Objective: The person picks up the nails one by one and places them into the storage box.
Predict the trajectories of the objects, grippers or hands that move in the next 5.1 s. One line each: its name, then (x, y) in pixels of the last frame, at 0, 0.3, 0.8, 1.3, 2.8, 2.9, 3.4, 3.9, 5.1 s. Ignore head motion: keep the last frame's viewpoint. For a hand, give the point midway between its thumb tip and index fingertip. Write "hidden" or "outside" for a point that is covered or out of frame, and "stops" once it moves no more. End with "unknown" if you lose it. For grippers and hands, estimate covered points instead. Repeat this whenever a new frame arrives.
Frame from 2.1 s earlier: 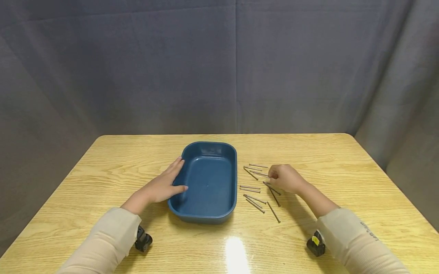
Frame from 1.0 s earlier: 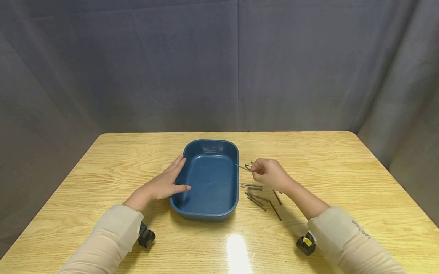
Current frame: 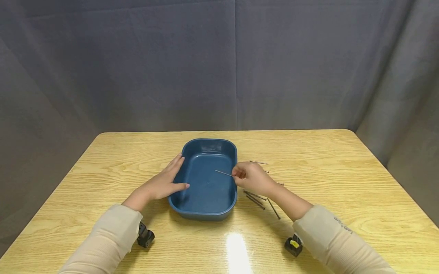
long metal nail: (224, 174) (221, 173) (213, 178) (207, 186) (203, 204) (203, 204) (204, 210) hidden hidden
right hand: (235, 175) (231, 175) (223, 179) (219, 186) (217, 197) (218, 197) (216, 200) stops

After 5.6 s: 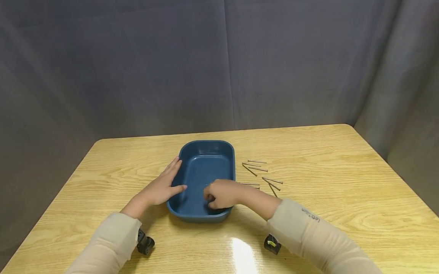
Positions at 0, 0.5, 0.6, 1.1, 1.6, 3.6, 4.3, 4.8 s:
long metal nail: hidden hidden hidden hidden hidden hidden (253, 193) (248, 185)
right hand: (210, 200) (211, 193) (212, 192) (219, 187) (227, 180) unknown

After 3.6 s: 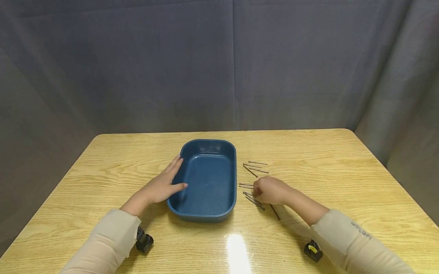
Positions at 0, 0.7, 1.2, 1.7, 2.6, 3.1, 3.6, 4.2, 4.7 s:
long metal nail: hidden (253, 194) (249, 186) (242, 180) (224, 182) (215, 186) (209, 193) (203, 199) (203, 204)

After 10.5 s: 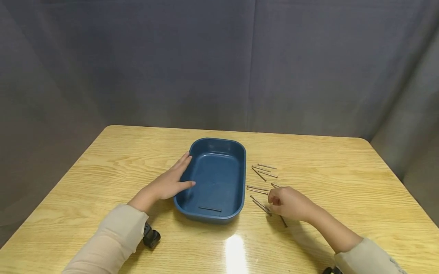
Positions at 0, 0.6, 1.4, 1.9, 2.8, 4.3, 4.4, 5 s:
long metal nail: (283, 221) (280, 216) (278, 213) (274, 205) (252, 187) (217, 196) (217, 198) (216, 200)

